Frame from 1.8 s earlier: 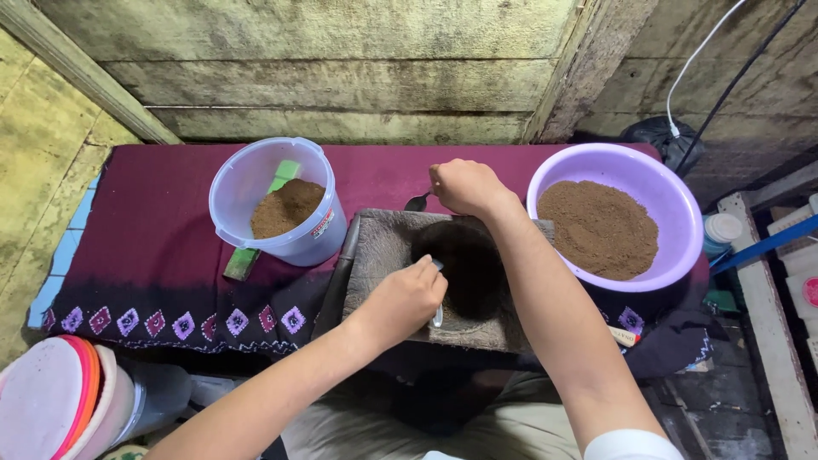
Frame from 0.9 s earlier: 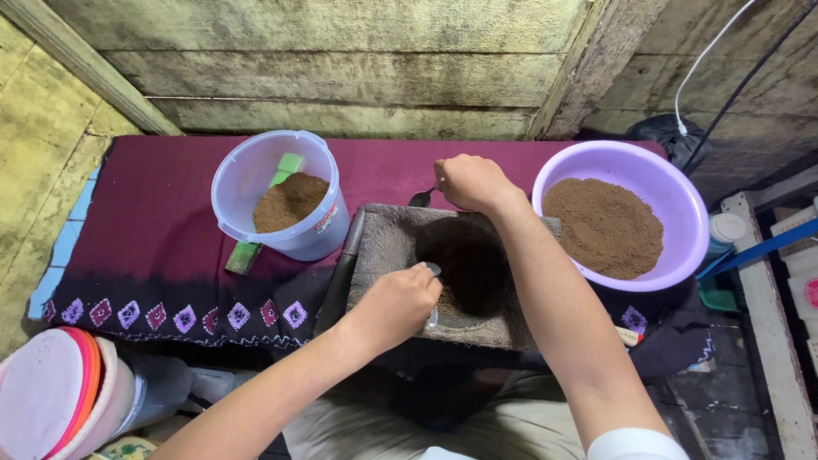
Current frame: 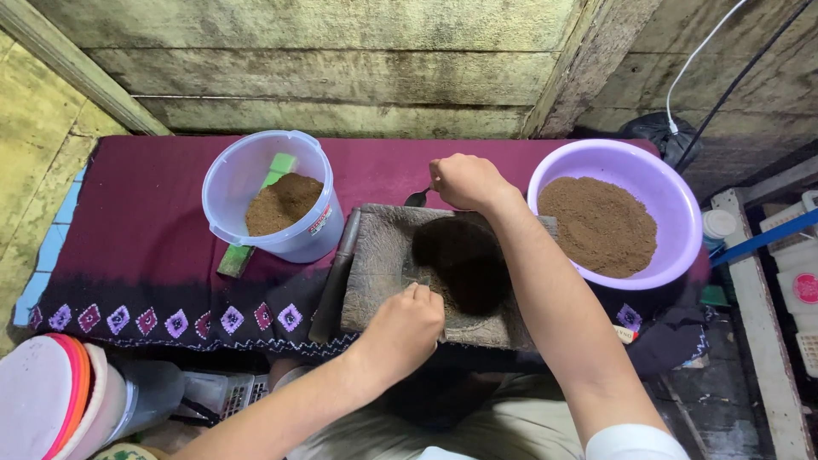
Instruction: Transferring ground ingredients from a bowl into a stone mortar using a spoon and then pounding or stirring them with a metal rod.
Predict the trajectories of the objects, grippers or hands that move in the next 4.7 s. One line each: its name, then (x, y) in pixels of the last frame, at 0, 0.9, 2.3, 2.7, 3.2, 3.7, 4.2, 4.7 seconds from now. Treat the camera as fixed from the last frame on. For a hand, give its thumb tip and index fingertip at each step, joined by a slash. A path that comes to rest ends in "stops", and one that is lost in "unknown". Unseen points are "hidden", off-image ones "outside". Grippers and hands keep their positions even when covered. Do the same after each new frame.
thin metal spoon: (441, 326) (447, 285) (467, 302) (461, 320) (456, 326) (458, 313) (455, 301) (450, 332)
left hand: (417, 317)/(427, 311) (437, 285)/(447, 272) (467, 295)/(482, 291) (445, 326)/(464, 316) (436, 335)/(451, 327) (449, 315)/(461, 303) (450, 300)/(459, 292) (425, 339)/(434, 337)

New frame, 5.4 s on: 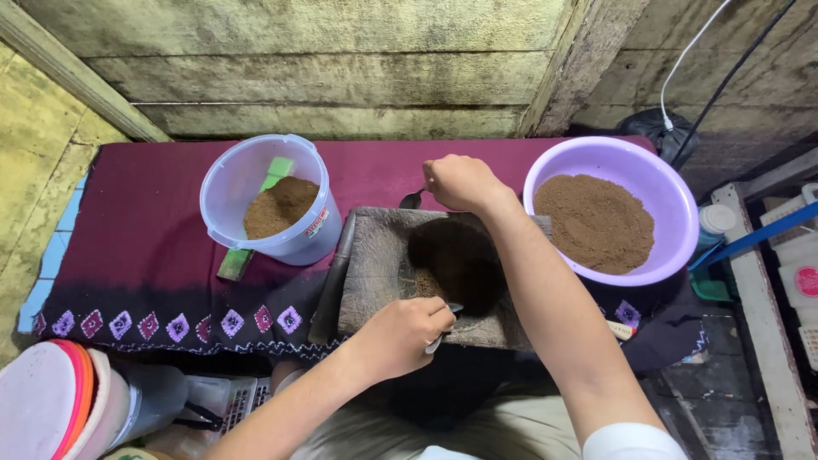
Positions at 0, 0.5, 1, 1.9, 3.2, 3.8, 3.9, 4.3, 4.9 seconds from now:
thin metal spoon: (444, 327) (437, 309) (439, 297) (435, 295) (462, 307) (457, 306) (460, 299) (459, 321) (458, 311)
left hand: (423, 337)/(441, 321) (435, 307)/(442, 301) (430, 299)/(445, 292) (420, 304)/(438, 289) (451, 311)/(463, 297) (442, 317)/(463, 301) (446, 307)/(466, 287) (446, 323)/(464, 310) (448, 313)/(471, 302)

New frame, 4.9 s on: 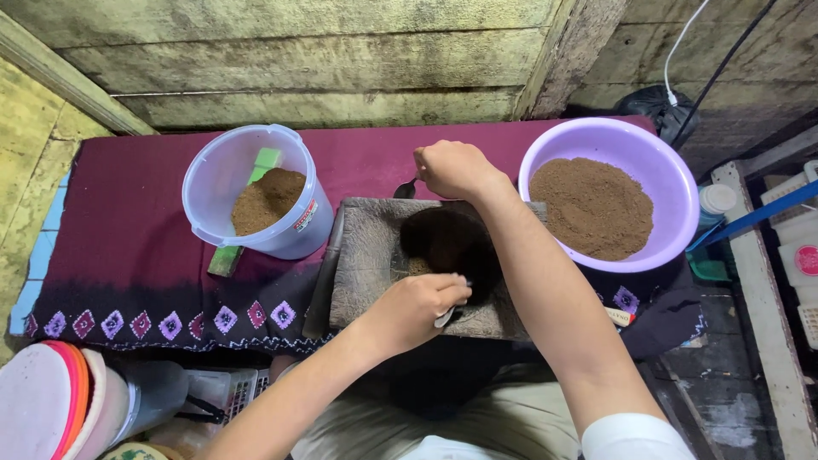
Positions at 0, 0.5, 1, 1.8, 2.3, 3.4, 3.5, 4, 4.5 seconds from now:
thin metal spoon: (452, 303) (439, 293) (429, 291) (420, 280) (417, 293) (459, 301) (454, 318) (421, 302) (414, 299)
left hand: (442, 306)/(465, 293) (435, 293)/(451, 280) (415, 298)/(438, 284) (406, 286)/(421, 277) (408, 291)/(424, 285) (447, 305)/(467, 283) (444, 318)/(465, 302) (409, 304)/(435, 289) (402, 299)/(422, 286)

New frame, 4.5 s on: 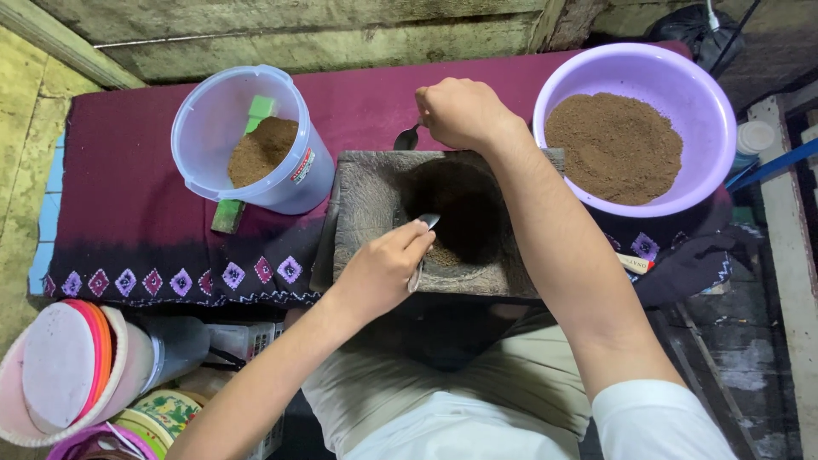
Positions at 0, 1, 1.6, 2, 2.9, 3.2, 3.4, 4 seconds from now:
metal spoon: (415, 129) (415, 127) hidden hidden (455, 219) (480, 222) (478, 230) (465, 235)
thin metal spoon: (421, 249) (419, 239) (410, 134) stops
left hand: (408, 250)/(429, 236) (421, 234)/(430, 234) (417, 124)/(415, 139) (414, 127)/(415, 129) (411, 130)/(409, 141) (410, 131)/(408, 144) (412, 131)/(408, 143) (417, 128)/(409, 147)
right hand: (430, 113)/(432, 114) (431, 109)/(432, 112) (493, 29)/(491, 44) unknown

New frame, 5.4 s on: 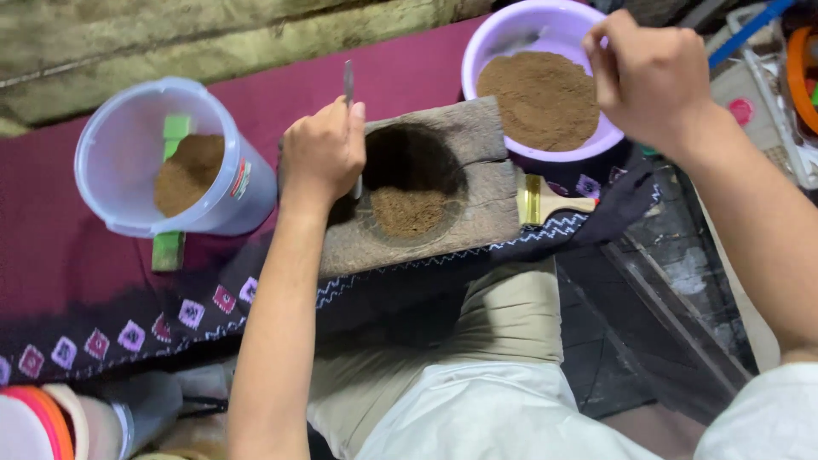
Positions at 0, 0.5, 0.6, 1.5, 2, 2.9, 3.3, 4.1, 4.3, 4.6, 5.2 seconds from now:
metal spoon: hidden (449, 181) (450, 185) (435, 211) (427, 222) (407, 230) (483, 146) (501, 136) (432, 168) (393, 191) (412, 170)
left hand: (356, 109)/(346, 136) (357, 116)/(354, 134) (356, 116)/(353, 132) (352, 116)/(351, 133) (355, 115)/(353, 130) (364, 115)/(355, 118) (359, 111)/(348, 131) (354, 108)/(350, 135) (353, 110)/(352, 135) (353, 111)/(352, 121) (352, 112)/(349, 119)
right hand: (592, 43)/(600, 53) (499, 195)/(492, 187) (506, 195)/(495, 188) (468, 209)/(476, 214) (453, 216)/(466, 222) (435, 236)/(441, 229) (517, 159)/(499, 155) (548, 137)/(540, 124) (472, 179)/(468, 171) (454, 216)/(416, 194) (461, 173)/(432, 164)

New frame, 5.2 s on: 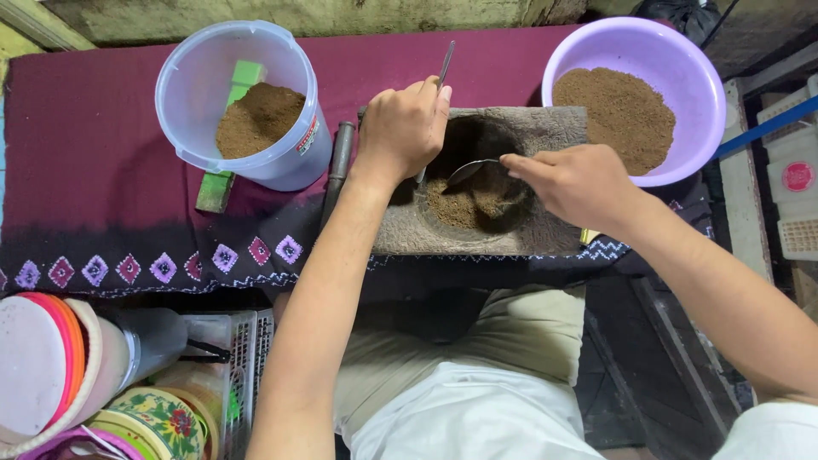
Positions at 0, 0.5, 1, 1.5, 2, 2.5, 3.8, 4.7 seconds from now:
metal spoon: (483, 162) (501, 189) (493, 209) (487, 216) (470, 222) (479, 210) (535, 160) (464, 206)
right hand: (532, 176)/(506, 160) (554, 196)/(524, 186) (531, 212)/(527, 218) (513, 211)/(518, 223) (492, 229)/(491, 220) (509, 214)/(503, 206) (572, 171)/(568, 163) (535, 217)/(483, 199)

